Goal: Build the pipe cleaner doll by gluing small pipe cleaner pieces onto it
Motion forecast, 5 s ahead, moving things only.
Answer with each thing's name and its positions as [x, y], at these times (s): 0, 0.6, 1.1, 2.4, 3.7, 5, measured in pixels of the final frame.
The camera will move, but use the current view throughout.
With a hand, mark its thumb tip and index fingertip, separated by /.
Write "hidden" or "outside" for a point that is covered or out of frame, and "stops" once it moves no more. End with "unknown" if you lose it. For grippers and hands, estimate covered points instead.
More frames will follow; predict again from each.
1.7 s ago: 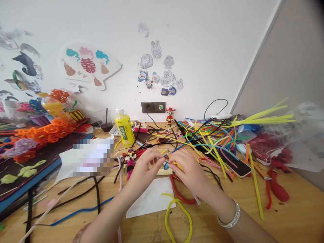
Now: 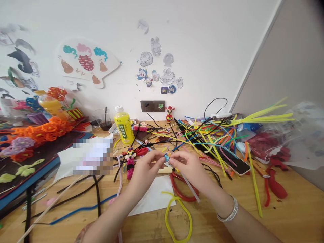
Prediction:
small blue pipe cleaner piece: [167, 158] [168, 161] [169, 161] [166, 161] [166, 163] [151, 154]
left hand: [166, 159]/[166, 159] [167, 161]/[167, 163] [167, 163]/[168, 164] [167, 167]/[169, 158] [166, 166]/[169, 163] [150, 151]/[151, 155]
right hand: [170, 159]/[168, 161] [171, 161]/[168, 164] [172, 162]/[170, 167] [168, 161]/[169, 165] [167, 160]/[169, 166] [182, 160]/[171, 155]

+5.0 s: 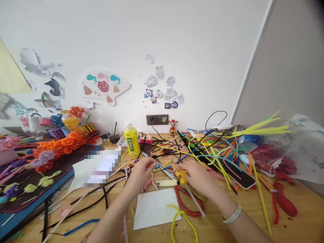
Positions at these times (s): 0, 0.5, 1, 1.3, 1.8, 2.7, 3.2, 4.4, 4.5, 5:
small blue pipe cleaner piece: [157, 166] [140, 168] [140, 162] [153, 163] [158, 163] [157, 163] [158, 160] [160, 163] stops
yellow hot glue gun: [182, 176] [180, 170] [184, 158] [187, 158] [186, 159] [189, 159] stops
left hand: [156, 163]/[157, 167] [142, 165]/[140, 168] [142, 159]/[140, 162] [154, 159]/[152, 163] [160, 165]/[156, 163] [158, 160]/[154, 164] [161, 164]/[156, 164] [161, 166]/[158, 160] stops
right hand: [186, 172]/[175, 167] [185, 174]/[181, 171] [181, 160]/[180, 159] [183, 159]/[181, 165] [182, 160]/[181, 166] [184, 159]/[182, 167] [183, 160]/[182, 169] [182, 162]/[183, 168] [183, 162]/[183, 168] [184, 160]/[184, 166]

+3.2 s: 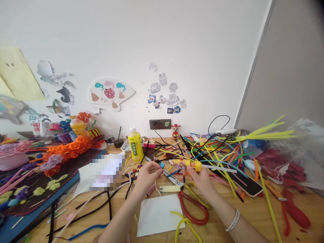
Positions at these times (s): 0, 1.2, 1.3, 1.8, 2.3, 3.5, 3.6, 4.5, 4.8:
small blue pipe cleaner piece: [162, 165] [164, 167] [164, 167] [165, 167] [170, 172] [177, 175] [177, 175] [175, 178] [172, 186]
yellow hot glue gun: [192, 165] [191, 165] [192, 165] [193, 164] [189, 173] [196, 175] stops
magenta and black pipe cleaner doll: [138, 174] [138, 174] [138, 174] [138, 174] [138, 174] [141, 177] [142, 176] [160, 168] [166, 172]
left hand: [165, 169]/[160, 169] [165, 171]/[161, 165] [165, 171]/[161, 165] [164, 171]/[161, 164] [171, 175]/[166, 165] [146, 175]/[138, 181] [146, 178]/[139, 181] [167, 168]/[164, 166] [170, 169]/[166, 167]
right hand: [186, 165]/[185, 174] [186, 167]/[187, 173] [186, 167]/[187, 174] [188, 165]/[188, 171] [194, 173]/[188, 165] [181, 173]/[179, 175] [181, 173]/[178, 175] [178, 178]/[177, 179] [176, 186]/[175, 187]

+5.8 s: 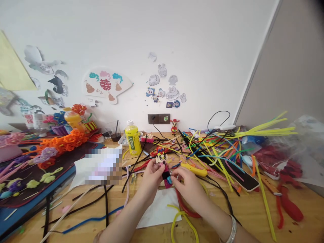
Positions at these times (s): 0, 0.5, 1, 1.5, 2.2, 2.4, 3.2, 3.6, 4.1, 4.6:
small blue pipe cleaner piece: [170, 180] [169, 178] [168, 176] [168, 173] hidden hidden [173, 178] [173, 178] [171, 173] hidden
magenta and black pipe cleaner doll: [164, 167] [155, 164] [156, 163] [160, 161] [163, 163] [163, 163] [165, 163] [165, 164] [162, 163] [155, 166]
left hand: [167, 164]/[163, 160] [159, 160]/[154, 157] [159, 161]/[153, 157] [162, 160]/[161, 158] [172, 169]/[165, 158] [175, 177]/[168, 159] [174, 175]/[168, 161] [173, 175]/[167, 162] [173, 173]/[166, 160] [172, 173]/[171, 169]
right hand: [173, 177]/[171, 178] [168, 182]/[164, 170] [169, 183]/[164, 168] [169, 173]/[165, 171] [170, 174]/[167, 175] [171, 173]/[169, 174] [172, 172]/[169, 177] [173, 172]/[166, 171] [170, 175]/[165, 177] [167, 181]/[160, 170]

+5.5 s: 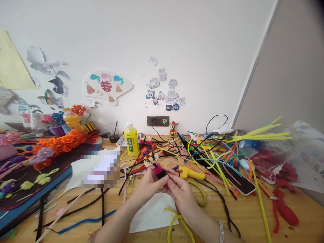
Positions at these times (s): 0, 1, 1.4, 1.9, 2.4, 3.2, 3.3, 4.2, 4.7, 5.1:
small blue pipe cleaner piece: hidden [162, 174] [163, 181] [161, 177] [159, 176] [154, 175] [156, 173] [164, 187] [156, 180] [149, 174]
magenta and black pipe cleaner doll: [156, 168] [153, 164] [158, 167] [154, 164] [160, 166] [151, 163] [150, 161] [160, 170] stops
left hand: [170, 176]/[168, 160] [155, 161]/[159, 159] [160, 163]/[166, 164] [156, 161]/[160, 162] [164, 168]/[166, 168] [151, 158]/[157, 162] [150, 158]/[156, 159] [163, 167]/[168, 172] [166, 168]/[170, 174] [165, 168]/[169, 167]
right hand: [167, 179]/[161, 174] [172, 173]/[169, 177] [167, 181]/[170, 194] [182, 163]/[180, 163] [165, 179]/[161, 180] [170, 171]/[169, 181] [164, 180]/[165, 178] [166, 181]/[158, 173] [165, 181]/[159, 174] [163, 182]/[158, 175]

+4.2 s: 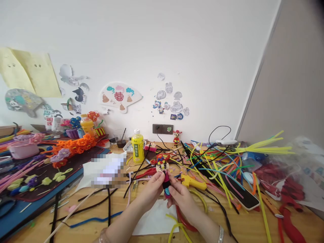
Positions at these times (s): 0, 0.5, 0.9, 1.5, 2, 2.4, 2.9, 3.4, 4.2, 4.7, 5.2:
small blue pipe cleaner piece: [167, 192] [159, 184] [154, 179] [146, 172] [144, 174] [150, 176] hidden hidden [154, 182] [153, 181] hidden
magenta and black pipe cleaner doll: [164, 175] [165, 176] [165, 174] [143, 161] [142, 162] [148, 163] [159, 167] [159, 168] [154, 168] [153, 166] [158, 168]
small pink pipe cleaner piece: hidden hidden hidden [149, 192] [152, 180] [154, 171] [157, 171] [157, 175] [150, 173] [148, 172] [156, 176]
left hand: [167, 173]/[171, 178] [170, 174]/[173, 181] [169, 174]/[172, 174] [140, 155]/[149, 156] [141, 155]/[147, 160] [146, 158]/[152, 165] [156, 165]/[157, 172] [157, 166]/[158, 173] [153, 161]/[157, 173] [151, 161]/[155, 171] [157, 165]/[159, 170]
right hand: [169, 186]/[162, 179] [168, 186]/[162, 180] [166, 187]/[161, 180] [175, 181]/[172, 180] [147, 195]/[146, 192] [160, 179]/[154, 172] [157, 182]/[151, 177] [158, 183]/[155, 176] [161, 182]/[159, 177] [160, 184]/[157, 179] [155, 184]/[156, 177]

